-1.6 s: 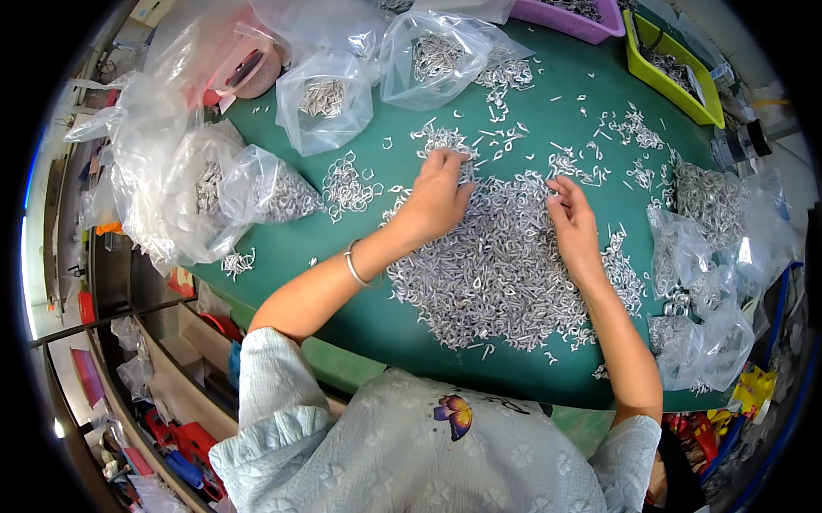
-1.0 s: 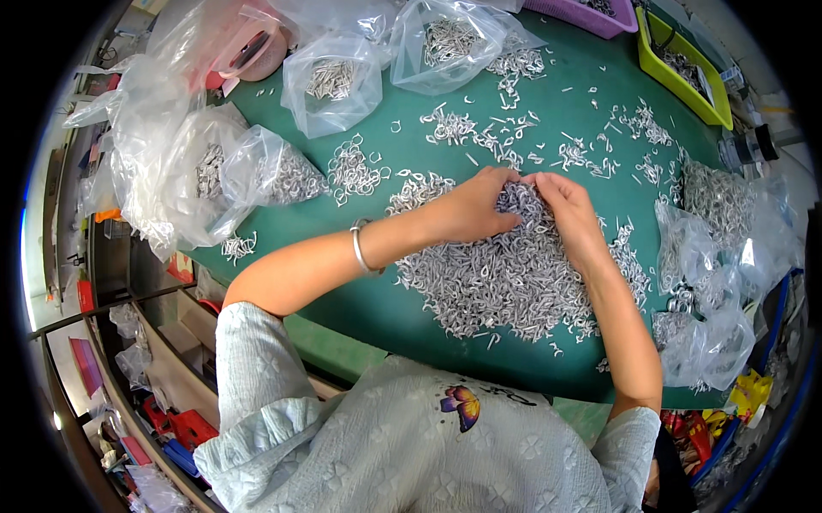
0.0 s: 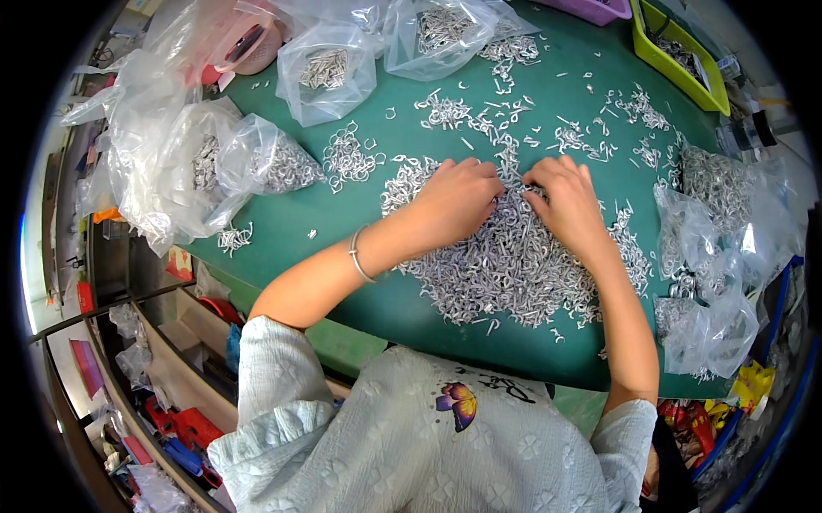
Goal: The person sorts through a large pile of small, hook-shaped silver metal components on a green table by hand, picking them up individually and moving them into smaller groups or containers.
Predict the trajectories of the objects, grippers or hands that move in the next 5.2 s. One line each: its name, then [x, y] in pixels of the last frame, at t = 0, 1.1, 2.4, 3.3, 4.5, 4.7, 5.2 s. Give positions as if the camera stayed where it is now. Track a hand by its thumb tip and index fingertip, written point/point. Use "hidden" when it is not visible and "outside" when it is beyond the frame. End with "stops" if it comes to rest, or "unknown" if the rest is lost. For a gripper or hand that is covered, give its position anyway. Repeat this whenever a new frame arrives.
left hand: [486, 209]/[497, 196] [458, 212]/[468, 203] [492, 275]/[517, 254] [446, 294]/[466, 281] [480, 223]/[487, 213] [455, 201]/[461, 186] [397, 219]/[393, 200]
right hand: [531, 193]/[529, 183] [567, 238]/[556, 235] [573, 272]/[573, 257] [512, 277]/[515, 264] [534, 275]/[531, 268] [541, 279]/[537, 274] [543, 271]/[529, 267]

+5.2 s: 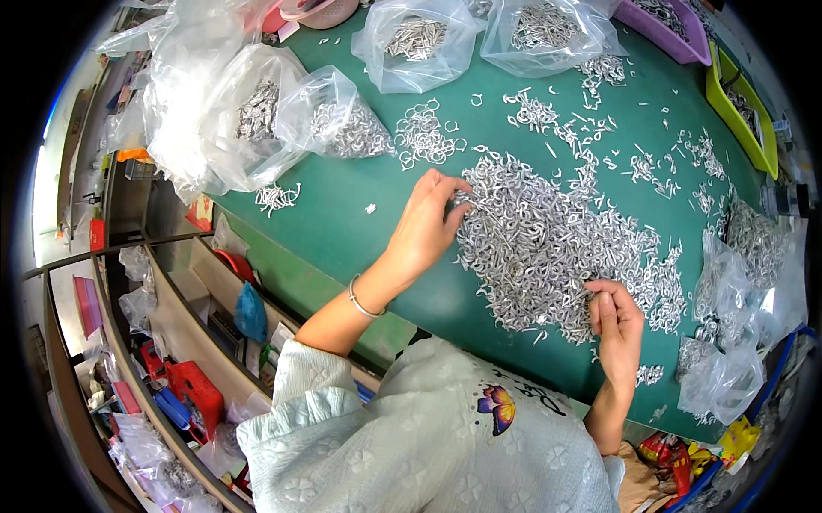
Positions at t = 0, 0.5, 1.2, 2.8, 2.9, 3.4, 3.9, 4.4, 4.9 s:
left hand: [465, 209]/[465, 189] [454, 209]/[462, 194] [450, 200]/[460, 183] [523, 150]/[520, 141] [520, 171]/[523, 166] [506, 188]/[510, 181] [510, 171]/[516, 160] [515, 187]/[519, 180] [525, 186]/[528, 178]
right hand: [600, 292]/[586, 285] [582, 246]/[582, 237] [570, 263]/[566, 254] [559, 152]/[548, 148] [576, 190]/[564, 191] [578, 173]/[579, 166] [538, 180]/[541, 170] [603, 177]/[588, 167] [557, 197]/[558, 194]

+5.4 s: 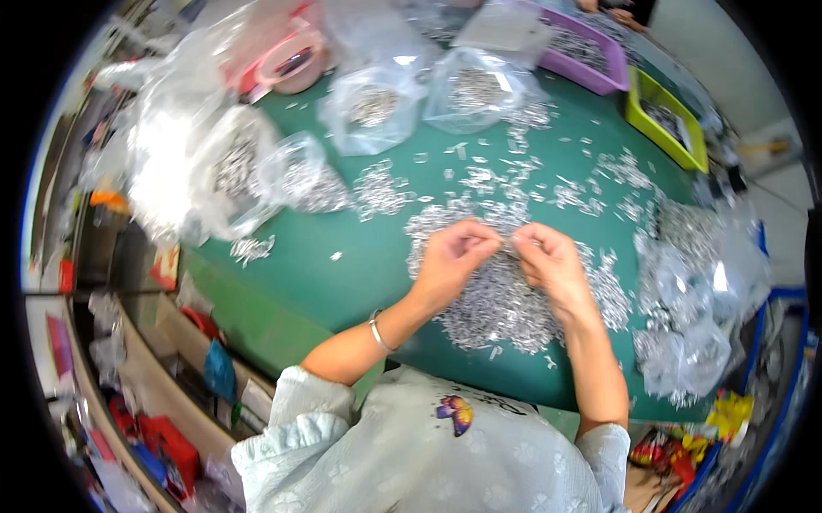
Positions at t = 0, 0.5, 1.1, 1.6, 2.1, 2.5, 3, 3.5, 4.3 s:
small bunch of silver metal components: [599, 374] [599, 374] [599, 374] [599, 374] [599, 374] [599, 374] [599, 374] [608, 363] [550, 383]
left hand: [494, 245]/[498, 244] [542, 259]/[543, 269] [462, 227]/[459, 231] [437, 205]/[434, 212] [440, 162]/[437, 174] [454, 100]/[459, 100] [569, 333]/[581, 333] [597, 366]/[616, 347] [552, 369]/[581, 386]
right hand: [511, 247]/[505, 249] [554, 283]/[550, 279] [655, 273]/[652, 271] [480, 209]/[476, 203] [490, 191]/[494, 193] [502, 122]/[490, 124] [632, 363]/[620, 351] [623, 366]/[618, 350] [553, 409]/[556, 391]

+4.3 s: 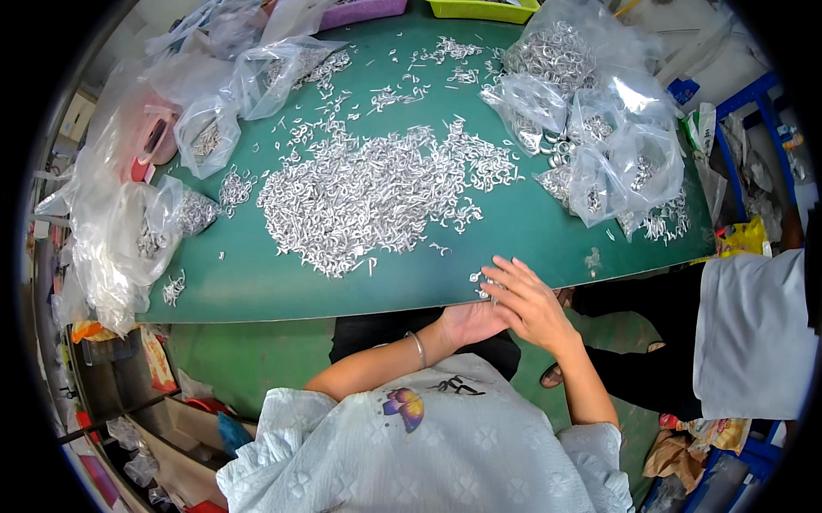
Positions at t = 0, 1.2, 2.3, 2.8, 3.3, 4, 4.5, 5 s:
left hand: [477, 269]/[522, 273] [652, 147]/[658, 156] [432, 281]/[444, 255] [432, 289]/[445, 266] [451, 272]/[473, 238] [432, 276]/[443, 257] [447, 276]/[461, 254] [435, 269]/[450, 234]
right hand: [497, 310]/[485, 287] [569, 247]/[573, 234] [483, 267]/[482, 257] [475, 276]/[470, 254] [473, 288]/[472, 265] [457, 302]/[454, 281] [549, 244]/[556, 236] [495, 247]/[494, 233]

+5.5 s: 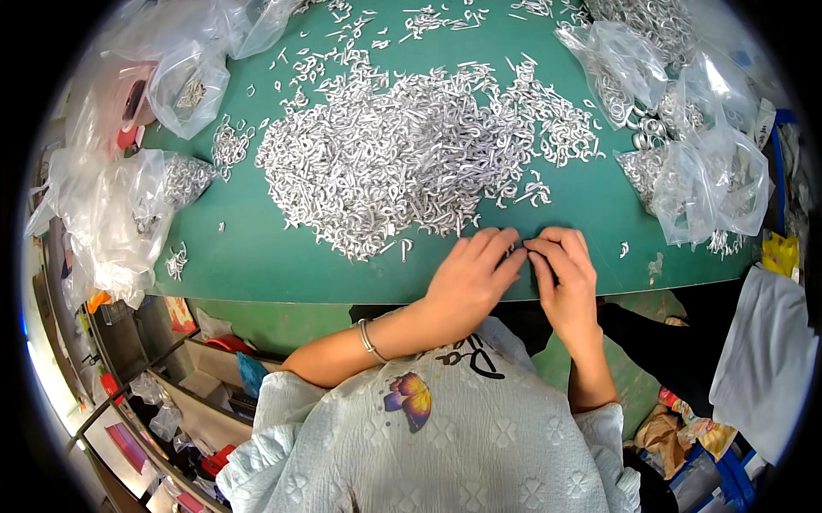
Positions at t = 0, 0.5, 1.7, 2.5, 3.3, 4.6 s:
left hand: [507, 276]/[522, 249] [474, 287]/[482, 266] [366, 281]/[373, 268] [283, 255]/[278, 252] [263, 250]/[262, 232] [491, 259]/[517, 220]
right hand: [536, 256]/[536, 243] [525, 257]/[525, 240] [525, 277]/[531, 244] [561, 215]/[562, 182] [559, 223]/[567, 180] [557, 274]/[567, 228]

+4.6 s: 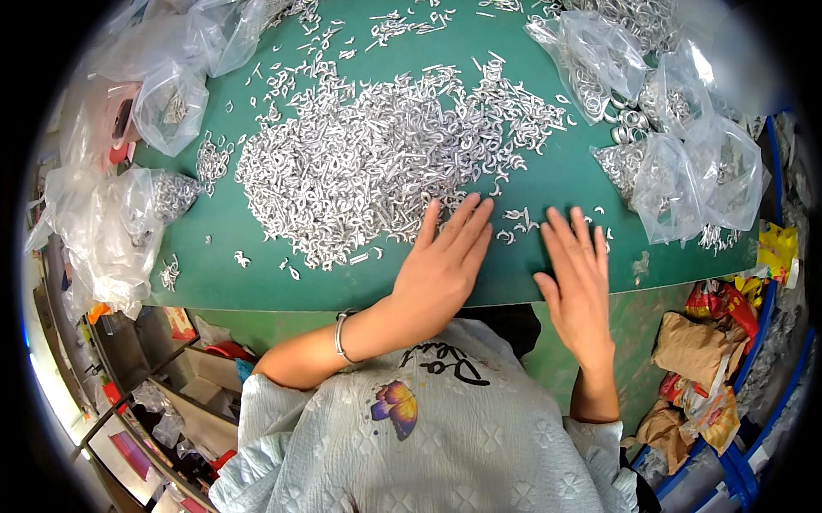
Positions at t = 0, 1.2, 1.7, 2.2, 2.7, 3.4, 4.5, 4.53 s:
left hand: [465, 263]/[490, 222] [489, 260]/[506, 233] [474, 237]/[506, 199] [487, 268]/[502, 245] [505, 269]/[521, 247] [473, 270]/[488, 253] [434, 293]/[432, 275] [433, 292]/[431, 275]
right hand: [536, 276]/[543, 229] [538, 231]/[541, 214] [539, 243]/[542, 232] [541, 251]/[547, 240] [534, 263]/[538, 255] [545, 230]/[550, 222] [452, 285]/[446, 275] [454, 281]/[448, 272]

